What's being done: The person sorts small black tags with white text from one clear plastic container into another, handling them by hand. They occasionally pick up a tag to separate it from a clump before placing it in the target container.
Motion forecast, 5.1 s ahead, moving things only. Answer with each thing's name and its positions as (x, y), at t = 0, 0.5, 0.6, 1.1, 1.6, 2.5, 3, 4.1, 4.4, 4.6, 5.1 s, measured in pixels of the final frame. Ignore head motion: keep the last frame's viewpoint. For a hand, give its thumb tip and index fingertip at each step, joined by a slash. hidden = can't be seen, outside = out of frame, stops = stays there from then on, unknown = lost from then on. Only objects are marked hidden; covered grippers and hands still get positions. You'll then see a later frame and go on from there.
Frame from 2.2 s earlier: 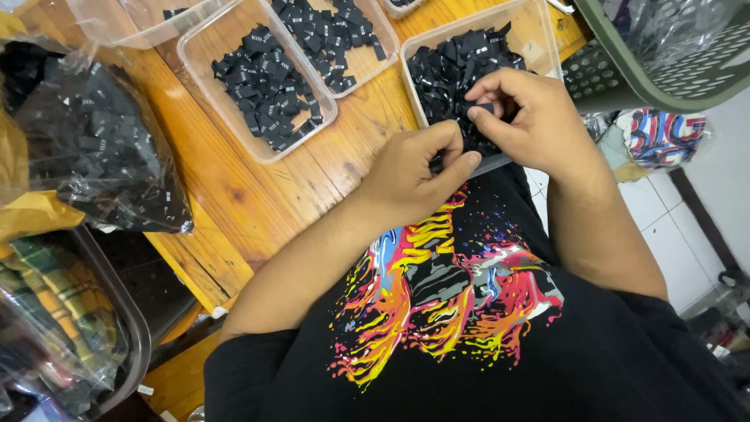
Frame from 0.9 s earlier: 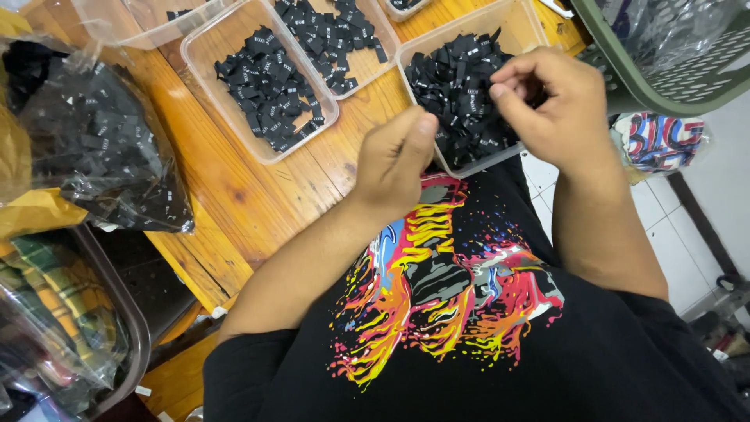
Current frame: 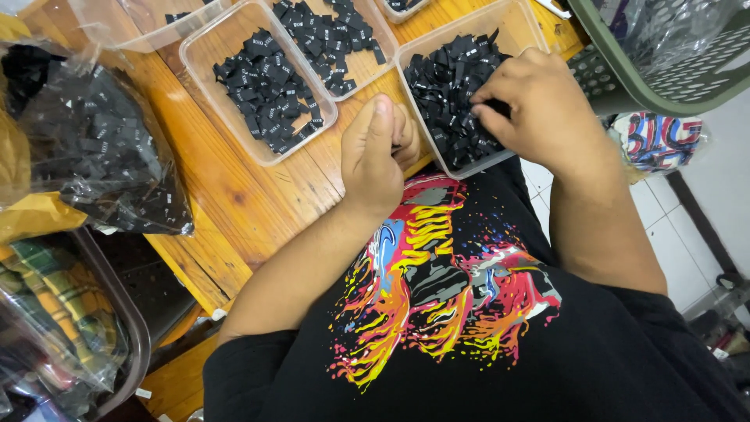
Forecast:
handful of black tags: hidden hidden hidden (391, 133) (408, 138) (397, 138) (414, 140) (391, 132) (399, 131) (412, 136) (408, 134)
small black tag: (480, 105) (482, 100) (484, 97) (488, 103) (458, 127) hidden hidden hidden hidden hidden hidden
small black tag: hidden hidden hidden hidden hidden (475, 124) (466, 142) hidden hidden hidden hidden
small black tag with white text: hidden hidden hidden hidden hidden hidden hidden (475, 89) (471, 101) (463, 113) (463, 112)
left hand: (378, 105)/(396, 145) (396, 101)/(398, 143) (399, 103)/(401, 142) (421, 109)/(410, 147) (449, 126)/(440, 135) (428, 144)/(407, 147) (457, 132)/(454, 137) (424, 141)/(406, 136) (436, 117)/(444, 113) (457, 128)/(463, 107) (451, 123)/(453, 122)
right hand: (476, 112)/(477, 104) (484, 102)/(486, 96) (487, 99)/(487, 94) (490, 105)/(491, 102) (470, 132)/(458, 121) (476, 131)/(485, 130) (471, 160)/(473, 147) (480, 92)/(486, 83) (482, 92)/(484, 95) (481, 105)/(479, 110) (482, 101)/(479, 110)

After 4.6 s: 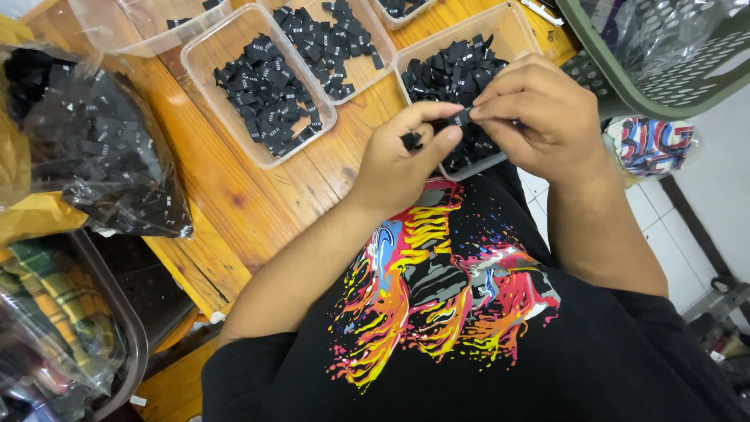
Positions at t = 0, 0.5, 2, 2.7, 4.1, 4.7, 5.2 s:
handful of black tags: (410, 140) (406, 138) (410, 143) (416, 141) (427, 152) stops
small black tag with white text: (459, 117) (460, 116) (464, 121) (458, 127) (458, 125) (454, 135) (452, 134)
left hand: (454, 131)/(460, 111) (448, 127)/(450, 126) (450, 131)/(451, 134) (415, 121)/(444, 140) (451, 137)/(440, 153) (452, 135)/(444, 162) (454, 142)/(444, 163)
right hand: (477, 110)/(475, 114) (478, 106)/(475, 114) (485, 110)/(478, 88) (481, 115)/(475, 93) (473, 110)/(473, 91) (454, 134)/(457, 110) (453, 135)/(454, 116)

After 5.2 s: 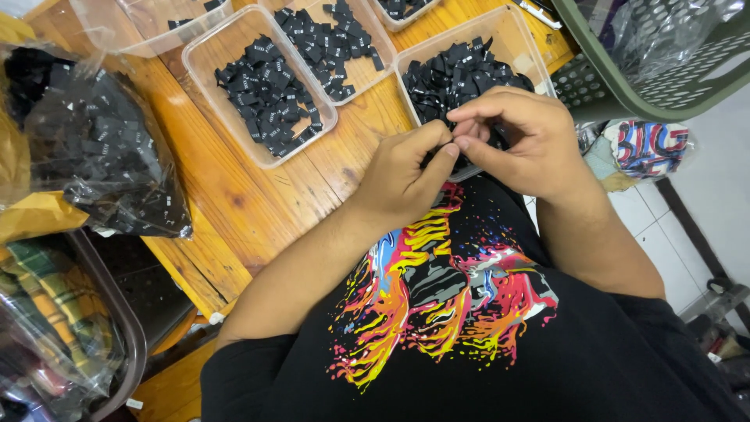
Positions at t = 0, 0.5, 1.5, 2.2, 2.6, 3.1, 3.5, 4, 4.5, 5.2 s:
left hand: (454, 143)/(444, 164) (456, 137)/(445, 162) (454, 135)/(440, 162) (454, 136)/(440, 160) (455, 136)/(439, 161) (454, 132)/(441, 158) (455, 133)/(442, 159) (444, 126)/(445, 161) (439, 135)/(446, 161) (446, 129)/(446, 158)

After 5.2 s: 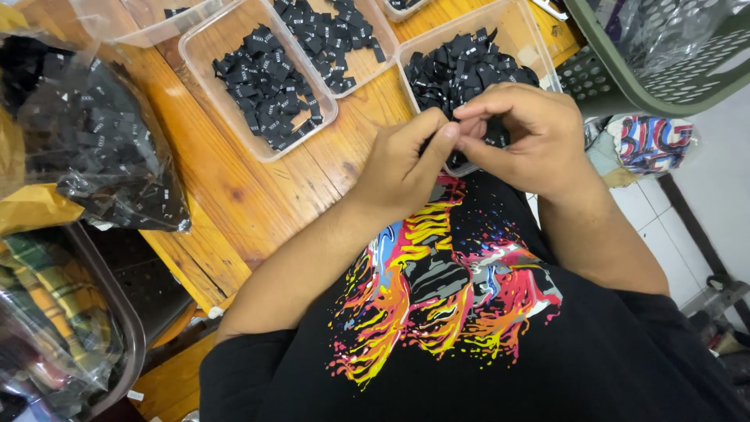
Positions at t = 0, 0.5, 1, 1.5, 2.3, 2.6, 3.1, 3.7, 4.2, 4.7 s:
handful of black tags: (424, 144) (398, 118) (391, 121) (407, 133) (417, 141) (412, 138) (419, 157) (418, 160) (417, 159) (401, 124)
left hand: (449, 123)/(449, 153) (426, 99)/(423, 121) (425, 122)/(402, 123) (419, 142)/(424, 141) (459, 128)/(449, 137) (438, 120)/(431, 145) (427, 116)/(424, 139) (426, 109)/(420, 136) (426, 109)/(422, 134) (428, 109)/(427, 136)
right hand: (453, 133)/(457, 114) (463, 149)/(455, 130) (473, 136)/(468, 129) (465, 131)/(462, 131) (465, 130)/(462, 97) (467, 140)/(465, 146) (473, 144)/(468, 151) (481, 146)/(452, 144) (468, 138)/(471, 136) (477, 127)/(474, 123)

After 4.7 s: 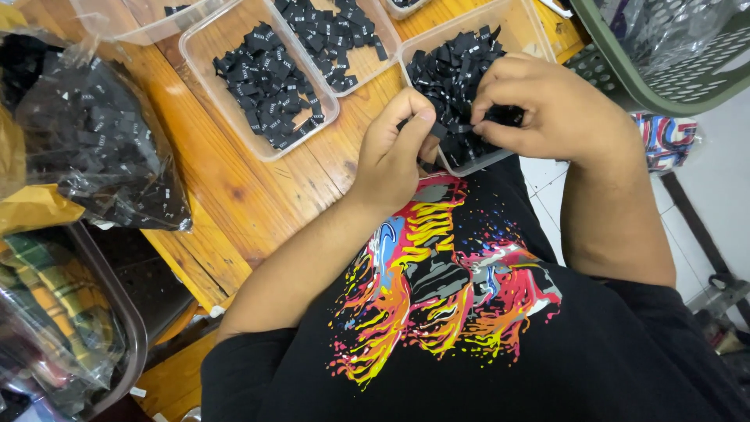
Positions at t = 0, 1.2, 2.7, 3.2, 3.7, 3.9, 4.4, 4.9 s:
handful of black tags: (402, 124) (409, 131) (401, 131) (406, 131) (398, 129) (392, 125) (402, 127) (421, 140)
small black tag with white text: hidden hidden (483, 91) (455, 112) hidden hidden hidden hidden
small black tag: hidden hidden hidden hidden hidden (466, 144) (469, 138) (474, 128)
left hand: (428, 109)/(428, 136) (447, 118)/(442, 131) (425, 100)/(403, 139) (457, 123)/(443, 120) (430, 127)/(414, 134) (425, 139)/(405, 137) (420, 146)/(428, 144) (428, 115)/(425, 136)
right hand: (478, 126)/(476, 122) (459, 126)/(462, 124) (490, 102)/(495, 68) (464, 129)/(476, 90) (475, 147)/(481, 132) (476, 154)/(477, 130) (486, 137)/(485, 136) (469, 129)/(480, 126)

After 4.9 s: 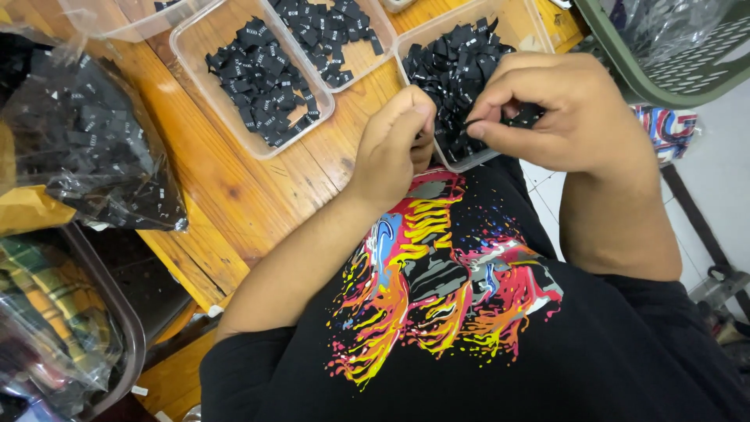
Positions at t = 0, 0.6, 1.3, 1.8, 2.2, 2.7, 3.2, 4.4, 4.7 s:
handful of black tags: (417, 136) (417, 128) (418, 118) (420, 123) (424, 130) (408, 118) (419, 135) hidden hidden
small black tag: (471, 123) (452, 113) hidden hidden hidden hidden hidden hidden hidden
small black tag with white text: hidden hidden (466, 124) (471, 114) (449, 99) hidden hidden hidden hidden
small black tag: hidden hidden hidden hidden hidden (485, 90) (454, 107) hidden hidden
left hand: (425, 111)/(421, 131) (446, 119)/(440, 144) (435, 105)/(446, 132) (441, 112)/(463, 112) (450, 117)/(466, 118) (424, 104)/(446, 108) (451, 122)/(459, 118) (422, 116)/(421, 140) (419, 117)/(416, 142)
right hand: (467, 124)/(477, 121) (438, 111)/(452, 112) (472, 131)/(481, 113) (484, 118)/(478, 112) (463, 126)/(469, 119) (491, 82)/(484, 84) (461, 103)/(448, 90) (470, 129)/(464, 123) (461, 139)/(450, 127)

